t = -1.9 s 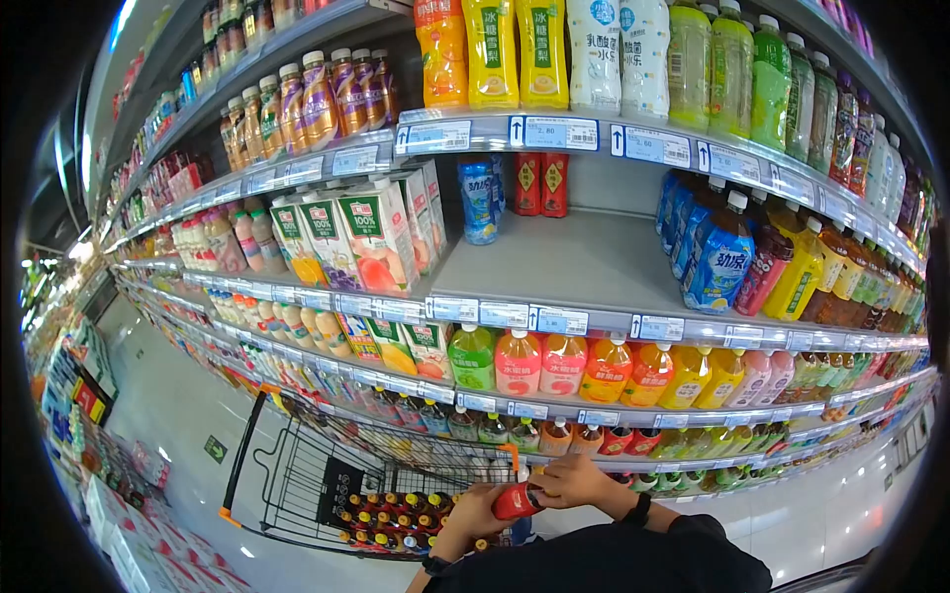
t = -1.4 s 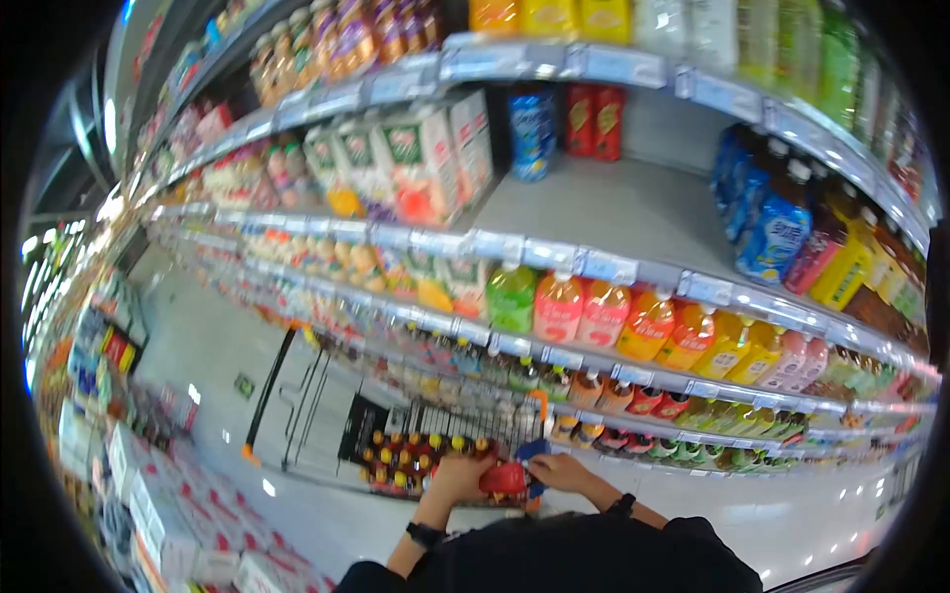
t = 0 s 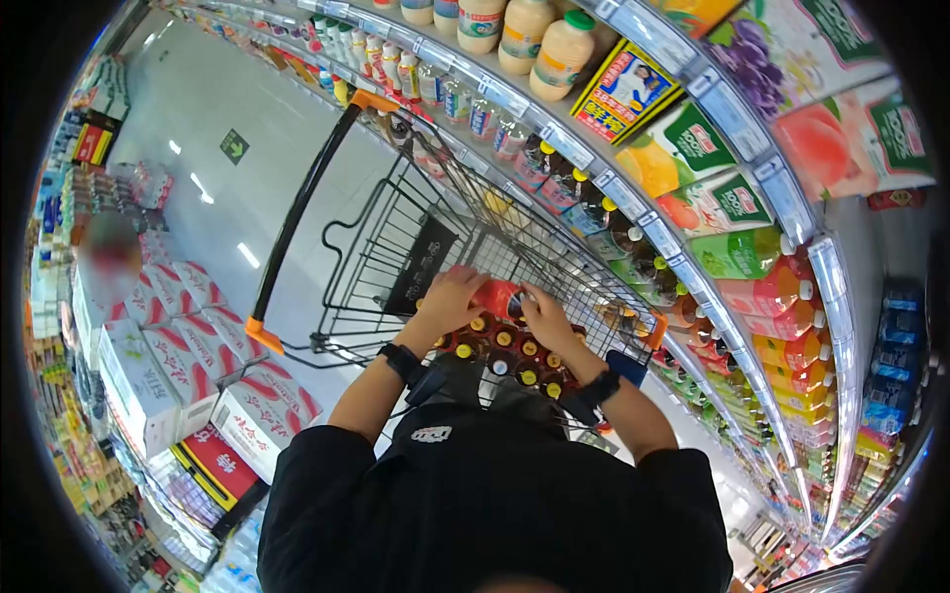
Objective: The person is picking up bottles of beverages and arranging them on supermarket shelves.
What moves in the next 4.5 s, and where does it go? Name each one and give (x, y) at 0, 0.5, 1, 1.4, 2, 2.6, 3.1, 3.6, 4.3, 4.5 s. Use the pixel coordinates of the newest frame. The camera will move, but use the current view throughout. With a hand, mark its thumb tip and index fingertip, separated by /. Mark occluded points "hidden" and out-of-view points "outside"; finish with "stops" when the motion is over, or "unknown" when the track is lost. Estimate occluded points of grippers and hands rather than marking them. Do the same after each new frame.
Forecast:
red-label plum drink bottle: (499, 299) (467, 259) (465, 263) (462, 264) (465, 268) (465, 268) (465, 268) (465, 268) hidden hidden
left hand: (481, 311)/(487, 279) (473, 280)/(477, 273) (470, 283)/(469, 281) (460, 276)/(463, 277) (485, 318)/(490, 312) (538, 425)/(525, 418) (546, 406)/(519, 398) (639, 391)/(626, 390) (886, 287)/(892, 279) (884, 284)/(891, 273)
right hand: (523, 299)/(528, 277) (473, 253)/(485, 257) (463, 267)/(471, 254) (471, 276)/(466, 250) (551, 374)/(553, 354) (558, 435)/(569, 414) (561, 432)/(556, 413) (660, 396)/(668, 373) (915, 323)/(931, 310) unknown

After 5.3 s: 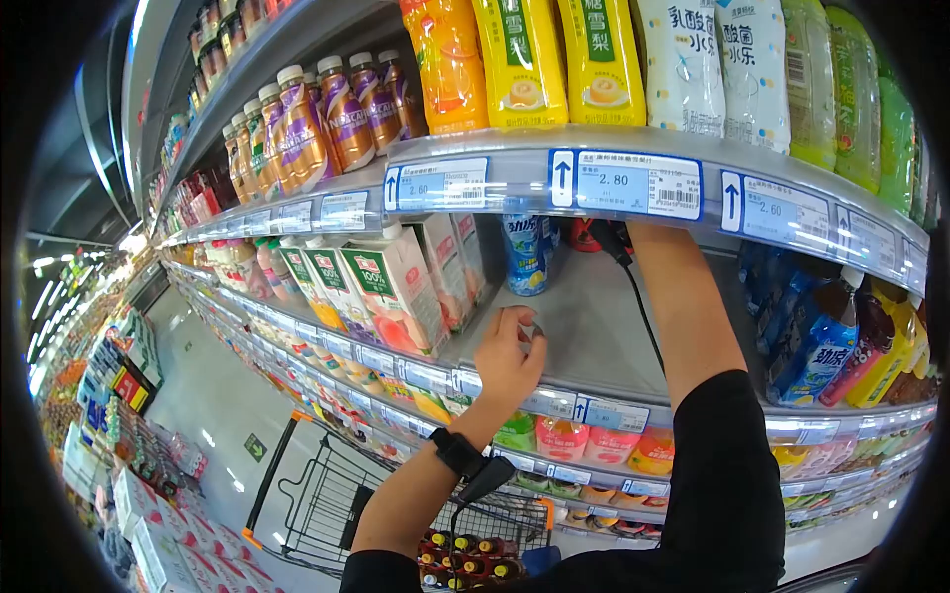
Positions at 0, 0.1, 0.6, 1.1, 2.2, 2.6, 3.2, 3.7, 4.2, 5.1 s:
red-label plum drink bottle: (583, 231) (583, 231) (579, 227) (579, 286) (582, 283) (582, 283) (583, 283) (568, 324) (565, 587) outside
red-label plum drink bottle: hidden hidden (616, 229) (630, 282) (634, 285) (635, 280) (633, 293) stops
left hand: (537, 334)/(530, 316) (537, 336)/(530, 316) (536, 334)/(528, 314) (571, 344)/(522, 302) (581, 363)/(546, 319) (581, 364)/(547, 316) (579, 363)/(545, 318) (569, 372)/(537, 334) (550, 565)/(565, 535) outside
right hand: (597, 169)/(600, 147) (596, 170)/(601, 148) (599, 175)/(604, 151) (563, 211)/(585, 190) (603, 195)/(613, 175) (617, 194)/(624, 184) (613, 234)/(624, 212) (550, 305)/(569, 267) outside outside

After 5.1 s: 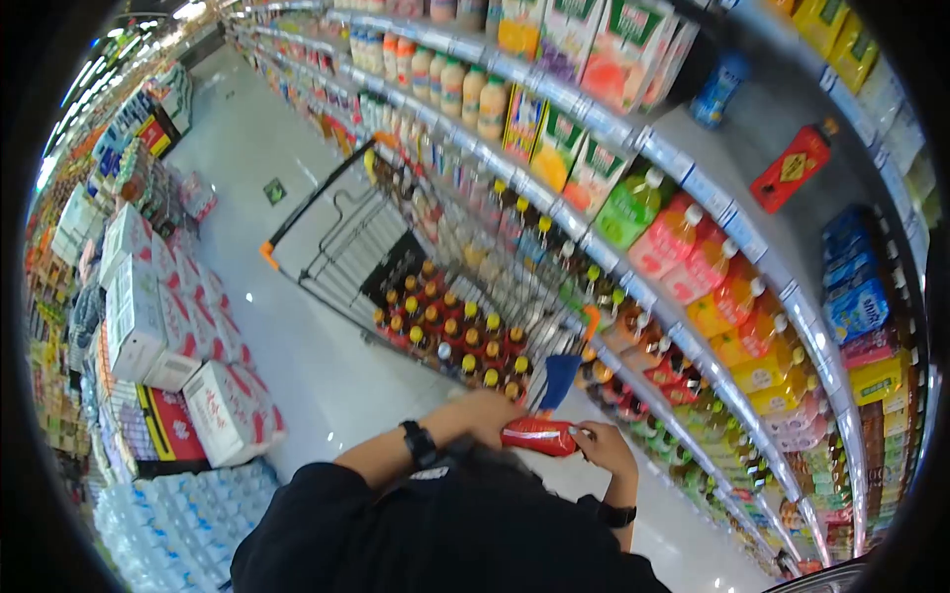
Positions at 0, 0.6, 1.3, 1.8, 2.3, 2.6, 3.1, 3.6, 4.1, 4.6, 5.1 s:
red-label plum drink bottle: (540, 436) (472, 326) (449, 261) (443, 274) (441, 266) stops
left hand: (500, 447)/(523, 416) (448, 319)/(470, 306) (454, 275)/(459, 272) (442, 258)/(454, 268) (439, 251)/(447, 265) (426, 266)/(432, 272) (485, 354)/(481, 354) (499, 414)/(502, 402) (503, 403)/(498, 411) (492, 392)/(490, 404) (474, 384)/(471, 393)
right hand: (571, 436)/(575, 437) (477, 362)/(490, 340) (453, 286)/(461, 281) (445, 288)/(451, 286) (444, 281)/(453, 272) (458, 300)/(458, 283) (504, 382)/(512, 371) (515, 420)/(519, 411) (518, 413)/(517, 413) (506, 410)/(510, 411) (491, 405)/(493, 402)

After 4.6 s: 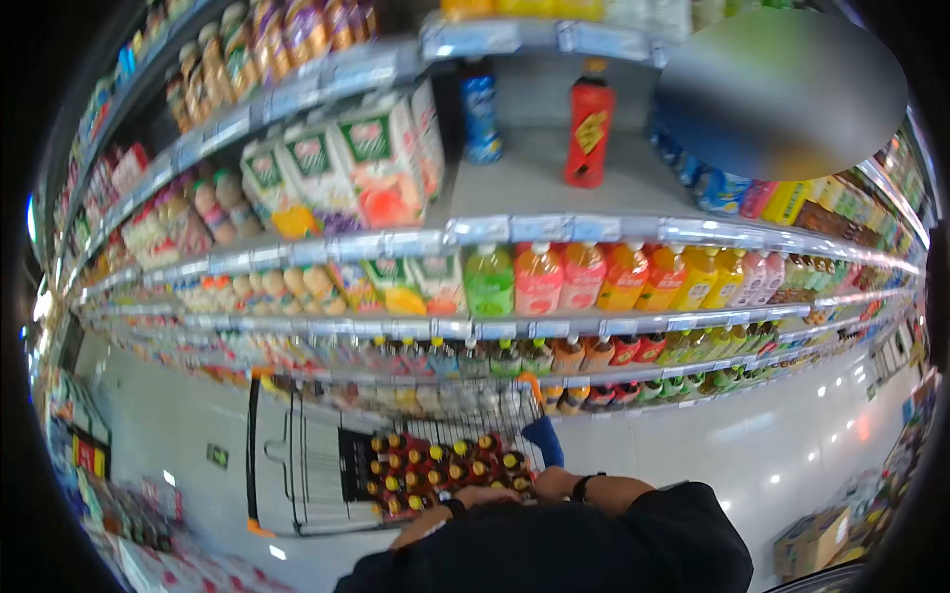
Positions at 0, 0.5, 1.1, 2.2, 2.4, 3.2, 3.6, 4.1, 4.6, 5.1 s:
red-label plum drink bottle: (589, 127) (589, 127) (589, 127) (589, 127) (589, 127) (592, 126) (639, 131) (654, 120) (652, 113) (652, 113)
left hand: (515, 497)/(522, 503) (497, 505)/(502, 511) (476, 502)/(475, 500) (470, 387)/(465, 382) (483, 285)/(482, 272) (482, 111)/(459, 113) (486, 117)/(452, 114) (496, 131)/(470, 118) (494, 141)/(461, 123) (492, 137)/(458, 126)
right hand: (538, 497)/(541, 493) (523, 503)/(524, 499) (494, 496)/(494, 490) (486, 414)/(480, 407) (529, 306)/(523, 289) (588, 130)/(606, 123) (633, 134)/(656, 133) (639, 156)/(646, 132) (510, 92)/(515, 72) unknown

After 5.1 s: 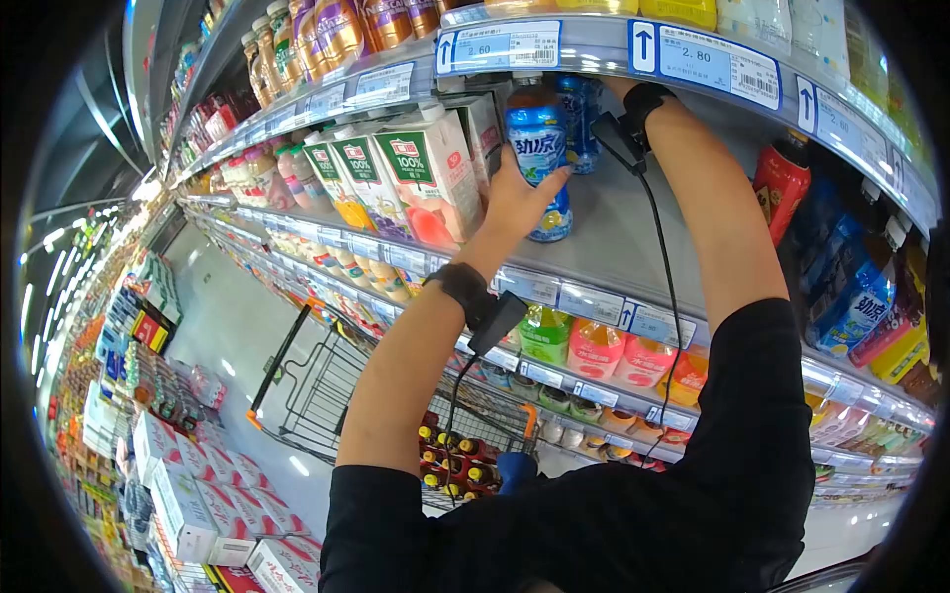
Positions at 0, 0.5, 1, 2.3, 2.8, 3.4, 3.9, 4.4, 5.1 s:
blue-label iced tea bottle: hidden (599, 124) hidden (605, 111) (646, 189) (685, 535) (534, 494) (434, 518) (464, 494)
left hand: (563, 173)/(529, 149) (565, 177)/(533, 150) (567, 181)/(527, 154) (564, 186)/(520, 162) (632, 251)/(596, 193) (671, 428)/(709, 368) (522, 520)/(526, 479) (432, 543)/(447, 507) (445, 513)/(459, 483)

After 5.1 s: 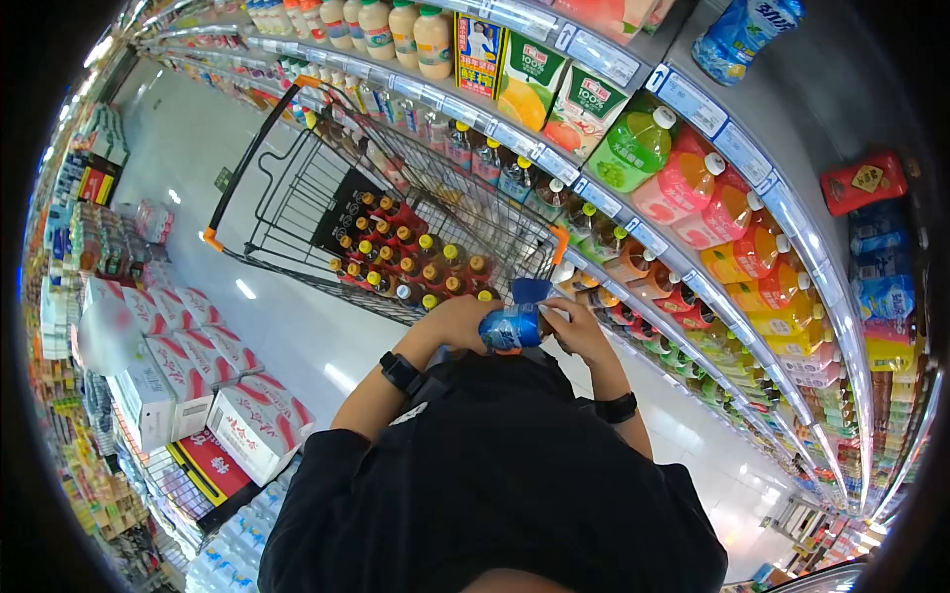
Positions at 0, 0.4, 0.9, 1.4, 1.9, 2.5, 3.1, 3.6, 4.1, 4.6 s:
blue-label iced tea bottle: (745, 33) (745, 33) (745, 33) (745, 33) (745, 33) (755, 12) (789, 41) (796, 190) (727, 404) (704, 382)
blue-label iced tea bottle: (512, 328) (512, 265) (498, 270) (502, 268) (504, 277) (504, 277) (504, 277) (504, 277) hidden hidden
left hand: (484, 351)/(499, 312) (508, 285)/(516, 250) (491, 295)/(496, 278) (493, 290)/(500, 269) (537, 222)/(546, 214) (752, 58)/outside (777, 87)/(765, 31) (778, 185)/(828, 160) (688, 436)/(737, 364) (661, 431)/(709, 336)
right hand: (545, 309)/(541, 311) (519, 266)/(527, 248) (493, 288)/(500, 267) (491, 282)/(499, 259) (548, 221)/(547, 200) (742, 111)/(792, 91) (779, 146)/(837, 121) (765, 178)/(819, 164) (691, 436)/(769, 378) (671, 431)/(754, 348)

